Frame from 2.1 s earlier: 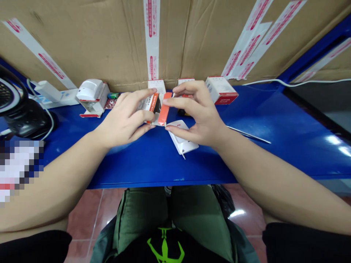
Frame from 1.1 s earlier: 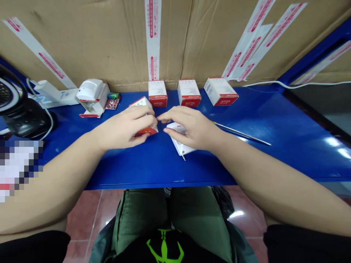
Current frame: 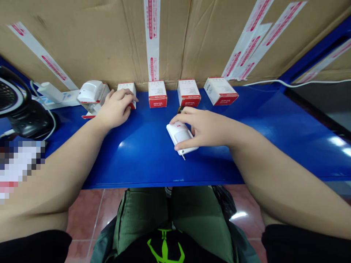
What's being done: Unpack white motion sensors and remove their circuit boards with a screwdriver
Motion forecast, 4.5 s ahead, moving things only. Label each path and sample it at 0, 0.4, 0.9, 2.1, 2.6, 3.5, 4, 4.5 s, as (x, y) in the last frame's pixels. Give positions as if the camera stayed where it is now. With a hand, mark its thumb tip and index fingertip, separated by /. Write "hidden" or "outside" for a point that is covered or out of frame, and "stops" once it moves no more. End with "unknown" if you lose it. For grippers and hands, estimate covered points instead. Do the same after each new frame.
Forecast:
white motion sensor front shell: (182, 137) (166, 131) (153, 124) (153, 129) (142, 138) (140, 126) (146, 127) (147, 128)
long screwdriver with black and yellow handle: (181, 110) (181, 110) (208, 117) (267, 25) (194, 102) (219, 123) (207, 127) (208, 126)
left hand: (128, 108)/(137, 102) (161, 148)/(167, 122) (149, 132)/(151, 109) (141, 127)/(153, 124) (143, 125)/(149, 137) (144, 135)/(152, 116) (154, 137)/(158, 130) (158, 137)/(159, 128)
right hand: (172, 150)/(168, 129) (169, 141)/(161, 129) (197, 123)/(204, 121) (217, 77)/(199, 82) (188, 100)/(185, 112) (210, 128)/(218, 131) (202, 134)/(209, 136) (200, 129)/(210, 135)

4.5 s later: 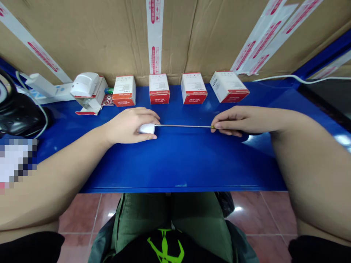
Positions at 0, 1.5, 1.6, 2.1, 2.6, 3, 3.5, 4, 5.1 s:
long screwdriver with black and yellow handle: (215, 127) (220, 130) (220, 130) (220, 122) (219, 122) (218, 122) (218, 122) (219, 122) (214, 123)
right hand: (206, 130)/(216, 136) (209, 133)/(223, 140) (212, 135)/(222, 140) (209, 132)/(220, 130) (209, 132)/(218, 128) (206, 129)/(218, 130) (204, 131)/(217, 132) (206, 132)/(225, 129) (202, 132)/(213, 132)

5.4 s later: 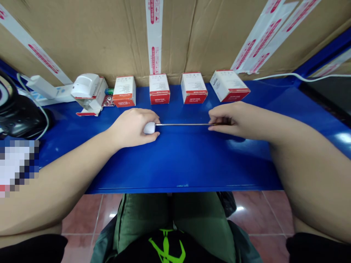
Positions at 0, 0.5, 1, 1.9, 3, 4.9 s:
white motion sensor front shell: (149, 128) (149, 126) (144, 124) (140, 119) (141, 116) (128, 124)
white sensor back plate: hidden hidden hidden (142, 125) (171, 146) (180, 144)
long screwdriver with black and yellow handle: (216, 124) (220, 123) (229, 116) (220, 114) (221, 116) hidden
red circuit board with green battery: hidden hidden hidden hidden (165, 145) (175, 143)
left hand: (156, 132)/(157, 127) (157, 125)/(155, 128) (156, 132)/(157, 116) (148, 108)/(157, 112) (148, 125)/(152, 110) (169, 156)/(177, 134)
right hand: (202, 132)/(218, 129) (206, 132)/(222, 129) (214, 124)/(231, 122) (207, 121)/(216, 121) (182, 159)/(177, 139) unknown

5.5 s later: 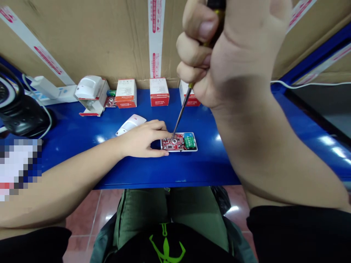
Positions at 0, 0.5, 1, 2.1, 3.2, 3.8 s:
long screwdriver with black and yellow handle: (191, 85) (182, 89) (181, 86) (185, 85) (189, 84) (192, 80)

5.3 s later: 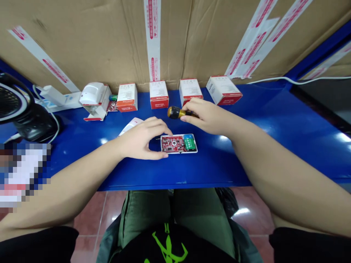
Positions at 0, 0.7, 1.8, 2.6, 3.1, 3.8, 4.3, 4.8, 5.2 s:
white sensor back plate: (179, 144) (175, 143) (170, 129) (171, 129) (172, 129) (168, 142) (167, 145) stops
red circuit board with green battery: (173, 144) (170, 144) (167, 131) (170, 130) (171, 131) (198, 134) (201, 142) (195, 149) (195, 149)
left hand: (169, 154)/(170, 139) (166, 155)/(166, 144) (166, 141)/(167, 126) (169, 144)/(167, 125) (169, 145)/(168, 125) (158, 152)/(166, 131) (157, 156)/(164, 136) (147, 127)/(149, 125) (144, 125)/(147, 123)
right hand: (178, 118)/(182, 119) (184, 151)/(179, 140) (176, 136)/(180, 130) (181, 131)/(186, 127) (182, 131)/(189, 128) (208, 132)/(216, 126) (208, 143)/(213, 134) (202, 133)/(202, 128) (168, 132)/(164, 134)

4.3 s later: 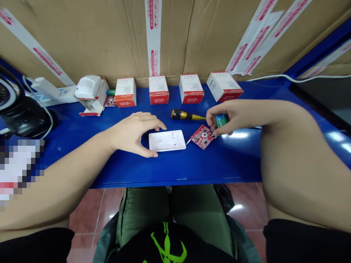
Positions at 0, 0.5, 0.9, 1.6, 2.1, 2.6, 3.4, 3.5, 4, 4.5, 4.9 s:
white motion sensor front shell: (134, 127) (134, 127) (134, 127) (134, 127) (134, 127) (135, 127) (159, 121) (159, 119) (161, 124) (163, 126) (131, 83)
white sensor back plate: (167, 141) (166, 142) (166, 142) (166, 142) (166, 142) (166, 142) (166, 132) (167, 130) (164, 130) (164, 132) (134, 87)
red circuit board with green battery: (203, 137) (196, 144) stops
left hand: (156, 152)/(164, 132) (146, 122)/(148, 120) (143, 120)/(145, 119) (143, 119)/(145, 117) (143, 119)/(146, 114) (138, 136)/(137, 113) (156, 132)/(161, 113) (157, 132)/(160, 113) (162, 135)/(164, 117) (154, 138)/(165, 120) (134, 101)/(129, 90)
right hand: (208, 139)/(214, 130) (203, 128)/(203, 124) (167, 127)/(163, 130) (171, 125)/(164, 131) (159, 140)/(155, 145) (172, 151)/(166, 134) (168, 139)/(164, 114) (168, 138)/(164, 113) (166, 138)/(164, 111) (164, 137)/(167, 121) (181, 112)/(181, 105)

